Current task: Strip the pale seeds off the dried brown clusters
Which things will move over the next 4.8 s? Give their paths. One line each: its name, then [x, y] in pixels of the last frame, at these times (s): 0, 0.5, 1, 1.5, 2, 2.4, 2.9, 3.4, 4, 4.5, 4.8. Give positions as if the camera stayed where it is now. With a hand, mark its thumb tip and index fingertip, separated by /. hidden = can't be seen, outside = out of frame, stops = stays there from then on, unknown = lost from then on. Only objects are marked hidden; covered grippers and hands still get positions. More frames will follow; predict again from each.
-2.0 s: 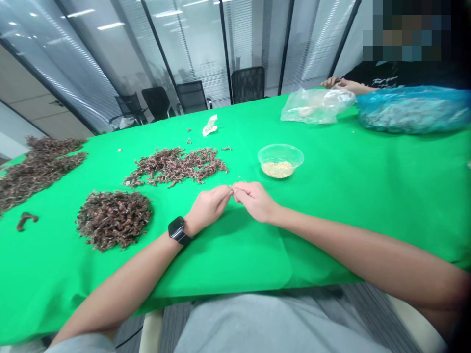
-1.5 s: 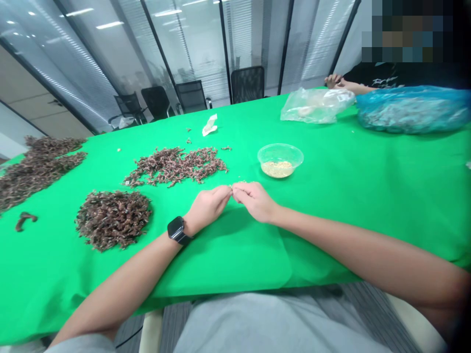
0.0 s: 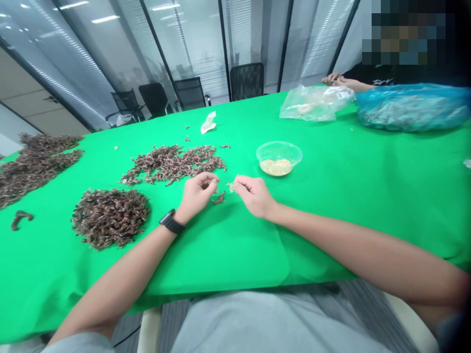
left hand: [217, 182]/[218, 182] [217, 184]/[219, 185] [209, 208]/[196, 208] [206, 212]/[193, 209] [203, 216]/[189, 211] [202, 211]/[190, 206] [201, 210]/[190, 206] [199, 185]/[195, 193] [216, 190]/[215, 191] [222, 203]/[219, 202] [219, 198]/[219, 195]

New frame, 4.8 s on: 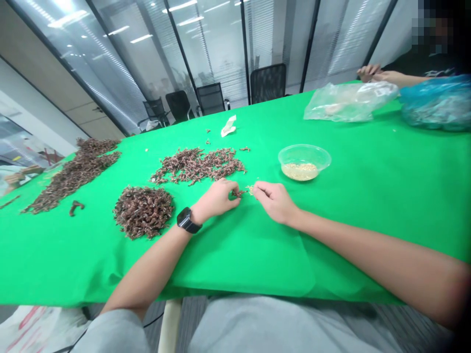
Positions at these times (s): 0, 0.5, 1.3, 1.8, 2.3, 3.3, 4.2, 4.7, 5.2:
dried brown seed cluster: [238, 193] [151, 182] [109, 237] [121, 238] [129, 245] [129, 237] [131, 235] hidden hidden
left hand: [239, 200]/[240, 197] [153, 188]/[152, 183] [108, 237]/[105, 235] [120, 239]/[116, 241] [128, 245]/[121, 248] [135, 236]/[128, 237] [137, 234]/[130, 234] [112, 235]/[110, 237] [212, 198]/[208, 198]

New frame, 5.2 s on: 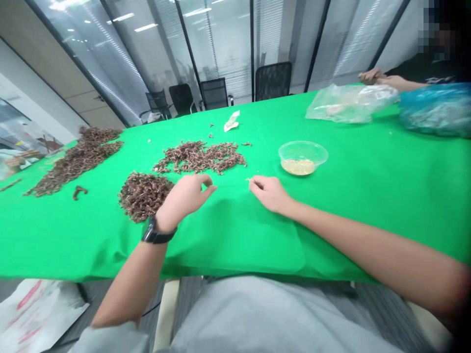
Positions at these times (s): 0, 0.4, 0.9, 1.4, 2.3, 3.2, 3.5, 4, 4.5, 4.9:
dried brown seed cluster: hidden hidden [221, 167] [229, 188] [247, 180] [250, 180] [244, 175] [251, 177] stops
left hand: [213, 186]/[209, 187] [222, 171]/[219, 170] [224, 171]/[222, 172] [231, 161]/[227, 167] [250, 183]/[251, 182] [250, 182]/[251, 181] [245, 179]/[247, 170] [253, 181]/[253, 183] [254, 182]/[255, 184] [252, 184]/[253, 187]
right hand: [251, 185]/[255, 193] [262, 181]/[257, 180] [261, 181]/[259, 183] [260, 179]/[257, 175] [256, 180]/[255, 175] [255, 181]/[254, 183] [256, 178]/[256, 180] stops

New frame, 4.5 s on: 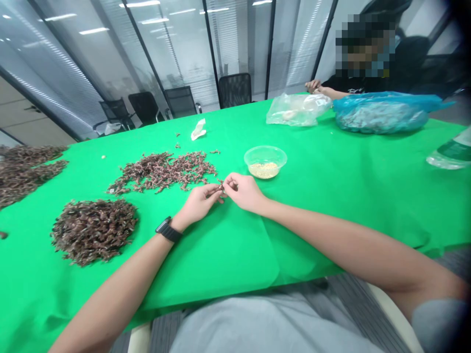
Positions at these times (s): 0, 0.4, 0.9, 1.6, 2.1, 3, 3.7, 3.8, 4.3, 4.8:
left hand: [224, 193]/[226, 194] [222, 194]/[224, 197] [222, 195]/[222, 200] [221, 196]/[223, 198] [223, 197]/[224, 202] [221, 194]/[220, 202] [221, 195]/[219, 203] [222, 195]/[220, 203] [221, 194]/[220, 202] [219, 195]/[217, 198]

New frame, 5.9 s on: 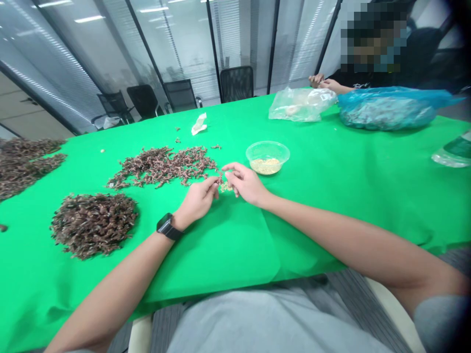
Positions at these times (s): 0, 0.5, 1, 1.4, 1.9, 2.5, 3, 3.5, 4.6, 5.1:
left hand: [219, 186]/[224, 187] [222, 186]/[224, 177] [215, 181]/[216, 176] [213, 177]/[212, 175] [220, 179]/[221, 180] [216, 177]/[219, 177] [217, 176]/[219, 177] [222, 181]/[223, 179] [223, 185]/[215, 194] [223, 189]/[216, 196]
right hand: [225, 175]/[223, 175] [225, 177]/[225, 175] [228, 178]/[228, 177] [233, 182]/[232, 185] [226, 181]/[227, 179] [225, 179]/[225, 181] [227, 175]/[226, 177] [223, 178]/[225, 181] [224, 178]/[224, 180] [223, 184]/[223, 185]

